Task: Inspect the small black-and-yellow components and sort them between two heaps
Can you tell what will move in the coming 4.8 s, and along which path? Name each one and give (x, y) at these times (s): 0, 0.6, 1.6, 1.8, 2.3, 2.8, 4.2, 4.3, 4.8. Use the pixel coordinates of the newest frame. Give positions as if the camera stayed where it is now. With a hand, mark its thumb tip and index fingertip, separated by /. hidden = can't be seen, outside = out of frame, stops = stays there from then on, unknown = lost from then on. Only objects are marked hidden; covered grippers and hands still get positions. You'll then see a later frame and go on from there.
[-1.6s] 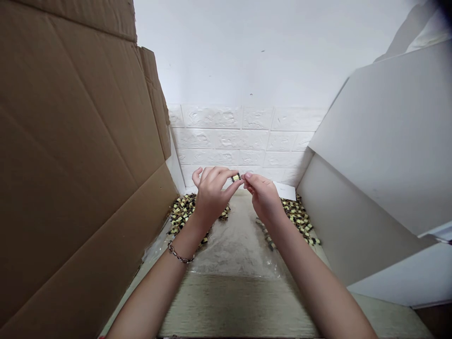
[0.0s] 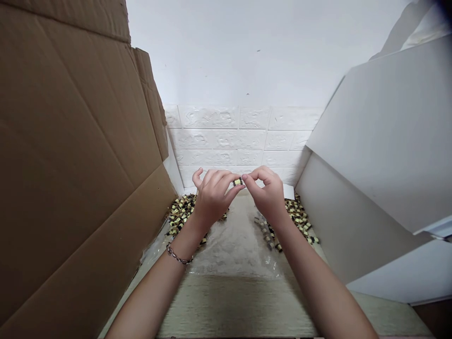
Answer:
small black-and-yellow component: (238, 182) (236, 183) (226, 183) (227, 183) (232, 184) (234, 187) (236, 180) stops
left hand: (242, 185)/(238, 180) (241, 186)/(238, 183) (229, 184)/(228, 184) (233, 181)/(231, 184) (229, 175)/(236, 184) (234, 179)/(239, 187) (239, 188)/(238, 179) stops
right hand: (245, 176)/(247, 186) (243, 178)/(244, 186) (233, 186)/(231, 189) (236, 183)/(235, 186) (239, 183)/(237, 182) (240, 184)/(237, 184) (245, 178)/(248, 197) (244, 180)/(246, 198) (239, 185)/(243, 201)

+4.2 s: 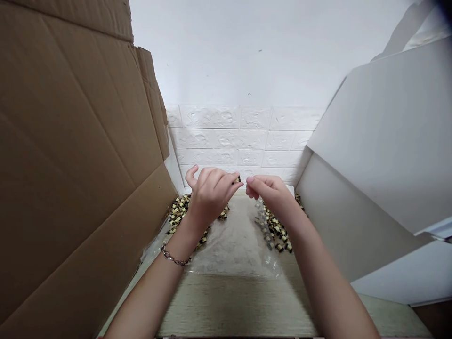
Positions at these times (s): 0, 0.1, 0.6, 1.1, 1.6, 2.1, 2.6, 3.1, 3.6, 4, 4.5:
small black-and-yellow component: (237, 179) (238, 179) (236, 179) (236, 179) (237, 177) (241, 184) (244, 189) (244, 191) (245, 193) (240, 184) (239, 185)
left hand: (240, 188)/(239, 178) (239, 187)/(239, 178) (238, 186)/(238, 178) (240, 182)/(238, 177) (242, 180)/(240, 177) (241, 178)/(245, 187) (244, 184)/(248, 194) (245, 186)/(248, 196) (245, 188)/(248, 196) (237, 178)/(242, 186) (236, 178)/(240, 185)
right hand: (246, 178)/(249, 196) (245, 179)/(246, 197) (240, 185)/(244, 200) (248, 184)/(254, 196) (244, 181)/(247, 194) (251, 184)/(256, 194) (254, 186)/(261, 195) (251, 187)/(255, 196) (252, 191)/(260, 199) (258, 183)/(264, 193) (247, 184)/(241, 185)

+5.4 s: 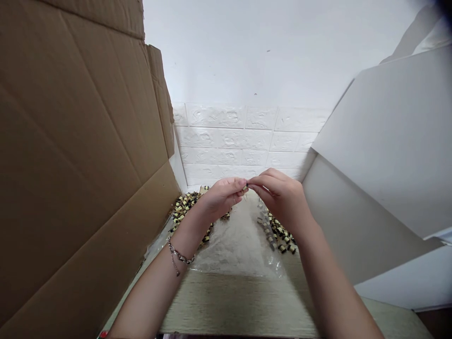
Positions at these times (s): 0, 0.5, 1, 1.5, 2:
small black-and-yellow component: (246, 186) (240, 176) (245, 178) (249, 177) (294, 166)
left hand: (246, 180)/(246, 189) (234, 168)/(244, 179) (240, 172)/(248, 181) (239, 170)/(253, 180) (239, 171)/(251, 177)
right hand: (255, 185)/(246, 186) (246, 191)/(245, 172) (248, 183)/(245, 174) (253, 181)/(250, 175) (299, 156)/(261, 166)

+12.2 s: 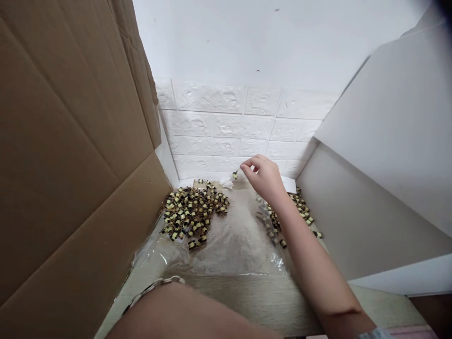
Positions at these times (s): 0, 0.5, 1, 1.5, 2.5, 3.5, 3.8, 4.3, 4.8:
small black-and-yellow component: (235, 175) (247, 170) (257, 193) (255, 186) (248, 162) stops
right hand: (243, 166)/(241, 170) (265, 156)/(259, 159) (275, 170)/(270, 175) (271, 165)/(264, 169) (272, 163)/(272, 159) (272, 158)/(264, 156) (268, 159)/(262, 159) (275, 157)/(269, 157) (278, 156)/(274, 153)

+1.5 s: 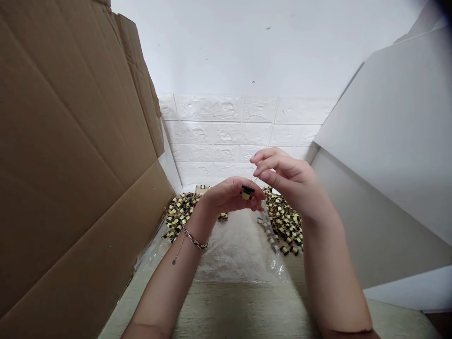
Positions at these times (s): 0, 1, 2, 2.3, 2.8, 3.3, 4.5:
small black-and-yellow component: (247, 193) (243, 169) (245, 170) stops
left hand: (243, 181)/(258, 199) (251, 175)/(248, 168) (251, 174)/(248, 166) (251, 175)/(246, 169) (249, 175)/(246, 167) (250, 175)/(247, 167) (251, 178)/(247, 171)
right hand: (260, 172)/(254, 177) (264, 170)/(264, 166) (265, 165)/(258, 163) (262, 166)/(256, 166) (268, 164)/(262, 164) (271, 163)/(267, 160) (260, 168)/(256, 170)

